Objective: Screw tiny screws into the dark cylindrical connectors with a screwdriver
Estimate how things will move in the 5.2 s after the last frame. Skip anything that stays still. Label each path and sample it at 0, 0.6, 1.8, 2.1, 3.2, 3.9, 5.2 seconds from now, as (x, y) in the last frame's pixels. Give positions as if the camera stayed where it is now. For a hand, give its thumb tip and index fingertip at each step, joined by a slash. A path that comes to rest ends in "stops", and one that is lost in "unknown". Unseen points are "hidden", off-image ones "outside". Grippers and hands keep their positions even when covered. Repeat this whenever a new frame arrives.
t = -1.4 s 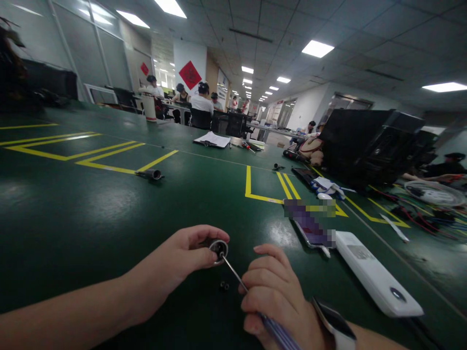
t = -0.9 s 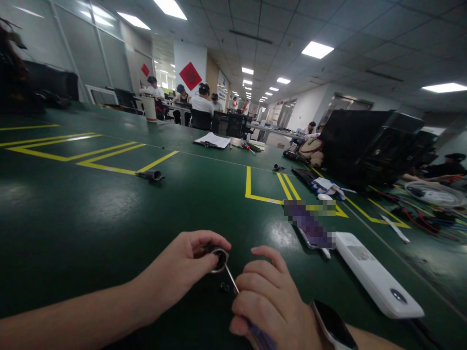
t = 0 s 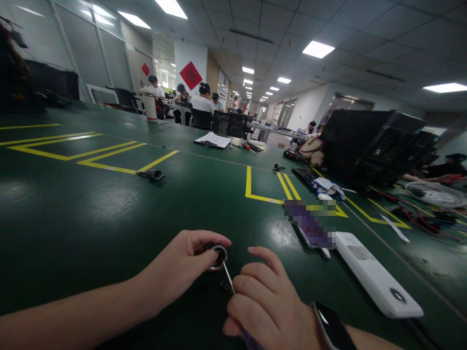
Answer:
dark cylindrical connector: (217, 257) (217, 256) (216, 241) (216, 244) (221, 251) (217, 252) (228, 269)
purple-handled screwdriver: (242, 322) (238, 321) (260, 256) (262, 255) (249, 308) (242, 315) (260, 262)
tiny screw: (227, 287) (227, 287) (227, 287) (231, 283) (217, 263) hidden hidden
left hand: (227, 254)/(235, 248) (225, 253)/(235, 245) (219, 247)/(225, 229) (218, 247)/(225, 230) (224, 254)/(229, 238) (226, 251)/(229, 242) (232, 277)/(241, 261)
right hand: (222, 317)/(232, 312) (220, 315)/(231, 316) (254, 248)/(253, 267) (253, 244)/(252, 262) (233, 304)/(229, 307) (226, 309)/(226, 310) (252, 257)/(251, 276)

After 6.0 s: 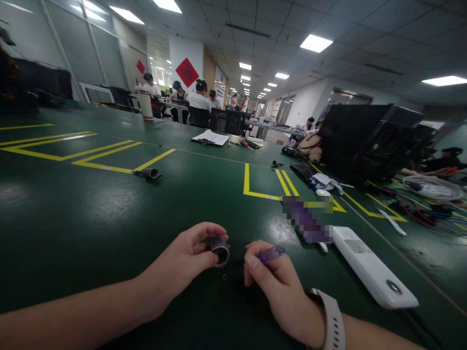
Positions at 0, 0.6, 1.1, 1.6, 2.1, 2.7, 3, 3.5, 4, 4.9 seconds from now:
dark cylindrical connector: (220, 252) (221, 243) (219, 254) (217, 255) (218, 253) (219, 246) (210, 219) (203, 187) (204, 191) (205, 197)
purple-handled screwdriver: (258, 260) (261, 280) (254, 289) (248, 295) (246, 301) (248, 292) (252, 268) (222, 192) (224, 200) (225, 204)
tiny screw: (225, 277) (223, 242) hidden hidden hidden hidden hidden hidden hidden hidden
left hand: (223, 257)/(227, 237) (224, 249)/(227, 232) (225, 253)/(232, 242) (222, 250)/(231, 243) (223, 249)/(231, 241) (223, 249)/(230, 234) (212, 232)/(220, 209) (212, 192)/(208, 187) (214, 198)/(210, 196) (214, 200)/(207, 200)
right hand: (248, 257)/(247, 272) (251, 281)/(244, 290) (242, 289)/(238, 296) (234, 292)/(231, 295) (232, 291)/(229, 295) (235, 289)/(227, 291) (243, 272)/(235, 273) (231, 189)/(224, 195) (225, 200)/(221, 198) (224, 202)/(217, 206)

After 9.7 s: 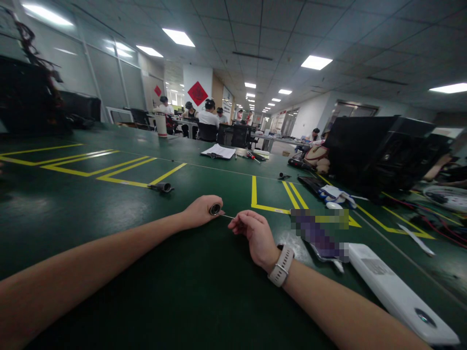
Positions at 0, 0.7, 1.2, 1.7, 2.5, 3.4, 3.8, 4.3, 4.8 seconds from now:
right hand: (239, 217)/(236, 221) (241, 216)/(238, 224) (233, 216)/(231, 220) (231, 218)/(227, 222) (236, 217)/(232, 223) (233, 222)/(229, 229) (239, 217)/(237, 221) (239, 217)/(236, 222) (237, 219)/(233, 225)

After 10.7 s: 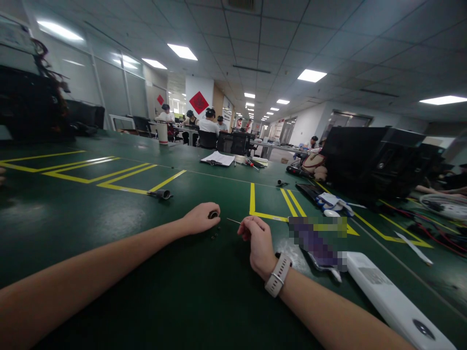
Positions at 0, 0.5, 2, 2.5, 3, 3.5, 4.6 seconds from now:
dark cylindrical connector: (213, 215) hidden hidden (152, 212) (195, 227) (229, 245) (221, 230)
purple-handled screwdriver: (241, 224) (253, 215) (247, 220) (246, 220) (248, 219) (250, 218) (252, 219)
left hand: (220, 218)/(218, 219) (231, 236)/(227, 231) (164, 201)/(162, 207) (164, 214)/(159, 215) (203, 225)/(196, 232) (238, 260)/(236, 244) (217, 241)/(230, 230)
right hand: (244, 222)/(242, 228) (256, 213)/(255, 218) (249, 217)/(247, 222) (249, 217)/(247, 222) (249, 216)/(247, 221) (243, 219)/(245, 216) (243, 214)/(245, 228)

